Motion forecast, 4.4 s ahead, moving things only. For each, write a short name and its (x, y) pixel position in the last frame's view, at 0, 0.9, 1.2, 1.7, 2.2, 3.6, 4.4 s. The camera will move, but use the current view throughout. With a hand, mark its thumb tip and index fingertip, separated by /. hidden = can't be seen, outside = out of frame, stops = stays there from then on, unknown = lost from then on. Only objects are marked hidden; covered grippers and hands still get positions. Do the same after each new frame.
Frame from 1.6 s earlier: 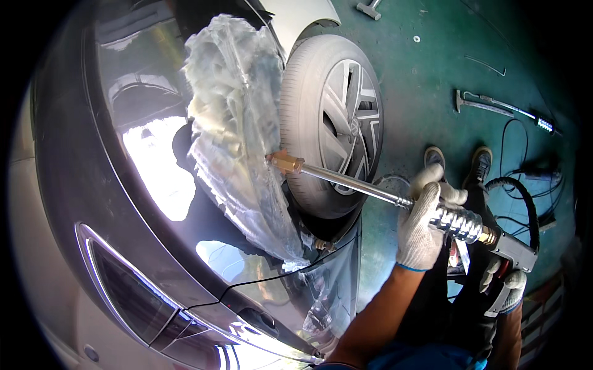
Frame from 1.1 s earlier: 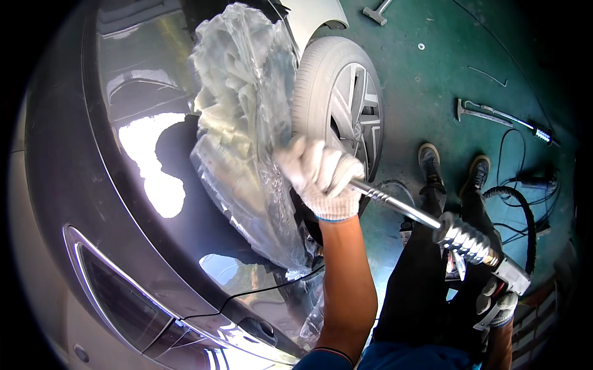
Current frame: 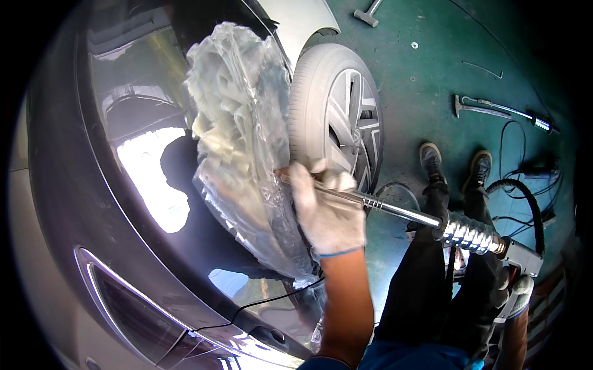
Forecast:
chrome slide hammer dent puller with pistol grip: (408, 214) (407, 213) (408, 219) (399, 206) (405, 210) (397, 203) (392, 206)
left hand: (304, 170)/(323, 163) (292, 170)/(310, 167) (277, 164)/(290, 172) (290, 151)/(297, 154) (332, 180)/(350, 168) (291, 143)/(294, 160) (422, 183)/(428, 175)

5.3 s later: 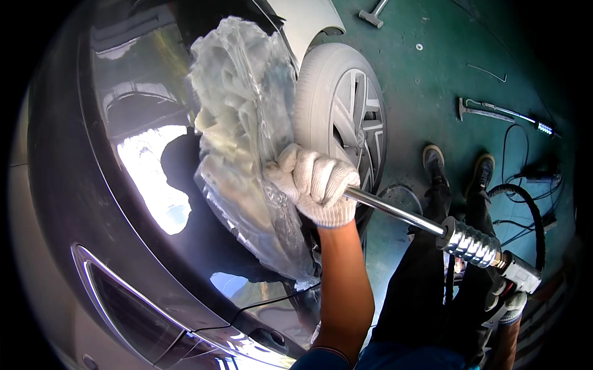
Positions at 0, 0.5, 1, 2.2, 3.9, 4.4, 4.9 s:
chrome slide hammer dent puller with pistol grip: (408, 216) (405, 194) (407, 200) (414, 208) (410, 199) (406, 202) (411, 213)
left hand: (276, 156)/(292, 169) (297, 133)/(298, 151) (292, 140)/(300, 149) (274, 151)/(292, 164) (427, 179)/(440, 171) (273, 142)/(291, 164) (310, 161)/(304, 167)
right hand: (511, 298)/(498, 285) (522, 277)/(509, 271) (523, 280)/(510, 279) (517, 291)/(506, 275) (521, 278)/(508, 256) (516, 289)/(503, 271) (514, 284)/(501, 269)

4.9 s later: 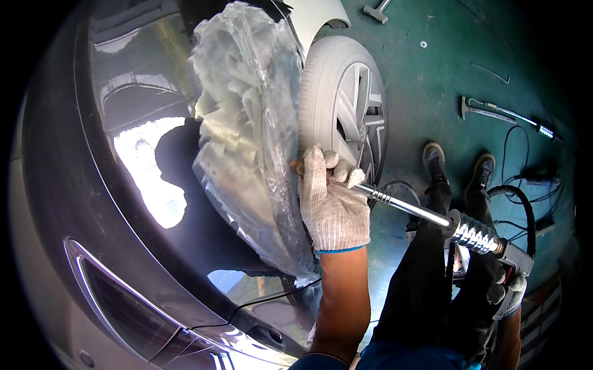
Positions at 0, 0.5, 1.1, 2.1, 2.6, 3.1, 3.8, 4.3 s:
chrome slide hammer dent puller with pistol grip: (414, 210) (410, 211) (413, 214) (409, 218) (408, 219) (406, 222) stops
left hand: (314, 153)/(307, 158) (307, 153)/(300, 156) (316, 172)/(326, 156) (286, 159)/(304, 172) (319, 159)/(310, 173) (316, 166)/(312, 178) (317, 171)/(315, 181) (316, 172)/(315, 180)
right hand: (513, 284)/(500, 269) (511, 284)/(497, 268) (509, 288)/(496, 274) (507, 291)/(494, 282) (509, 288)/(495, 280) (507, 285)/(493, 282) (508, 286)/(491, 274) (509, 286)/(492, 270)

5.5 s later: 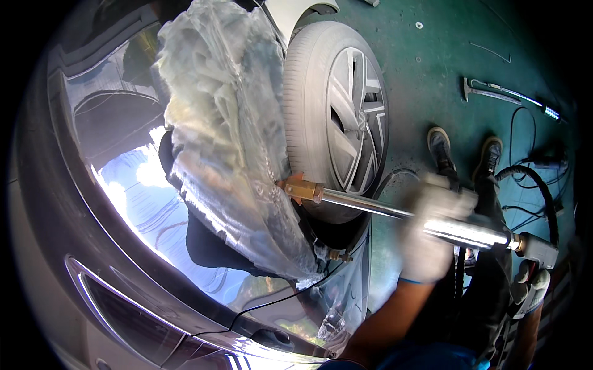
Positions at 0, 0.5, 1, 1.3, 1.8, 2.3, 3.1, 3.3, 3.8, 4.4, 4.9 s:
chrome slide hammer dent puller with pistol grip: (408, 216) (412, 224) (410, 221) (408, 219) (407, 219) (409, 220) (411, 222) (412, 223) (414, 221) stops
left hand: (424, 197)/(440, 196) (473, 215)/(476, 197) (472, 213)/(474, 194) (470, 211)/(471, 191) (470, 214)/(472, 193) (471, 214)/(474, 192) (464, 208)/(471, 191) (460, 204)/(472, 188) (394, 183)/(403, 165) (301, 162)/(309, 173) (298, 174)/(313, 161)
right hand: (538, 285)/(525, 274) (527, 279)/(518, 265) (534, 281)/(519, 279) (535, 279)/(520, 277) (533, 278)/(519, 272) (536, 280)/(521, 277) (530, 281)/(516, 278) (531, 282)/(517, 280) (535, 279)/(520, 276) (529, 278)/(514, 274) (535, 274)/(520, 271)

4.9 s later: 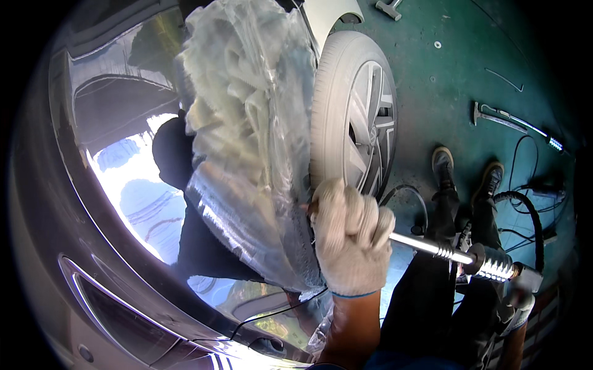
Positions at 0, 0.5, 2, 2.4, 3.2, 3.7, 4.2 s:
chrome slide hammer dent puller with pistol grip: (426, 246) (427, 210) (414, 210) (426, 215) (429, 203) (421, 201) (432, 206)
left hand: (326, 194)/(345, 185) (319, 145)/(320, 142) (454, 185)/(450, 159) (292, 142)/(310, 149) (313, 121)/(313, 127) (448, 176)/(455, 158) (318, 145)/(336, 136)
right hand: (524, 301)/(511, 297) (521, 291)/(509, 286) (522, 291)/(509, 288) (516, 295)/(505, 276) (528, 285)/(516, 284) (526, 291)/(513, 285) (527, 292)/(513, 288)

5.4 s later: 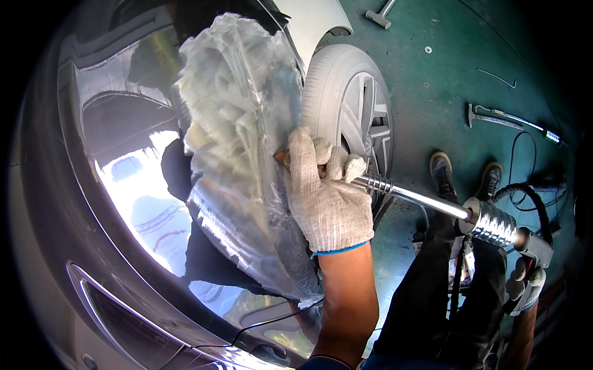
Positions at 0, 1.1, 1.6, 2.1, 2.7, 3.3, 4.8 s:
left hand: (299, 134)/(302, 143) (424, 165)/(438, 176) (277, 138)/(302, 141) (297, 120)/(301, 135) (291, 124)/(302, 124) (411, 151)/(431, 168) (299, 114)/(304, 134)
right hand: (533, 275)/(521, 275) (534, 279)/(521, 275) (531, 283)/(520, 274) (536, 270)/(523, 270) (537, 267)/(525, 269) (536, 267)/(524, 263) (538, 264)/(526, 264)

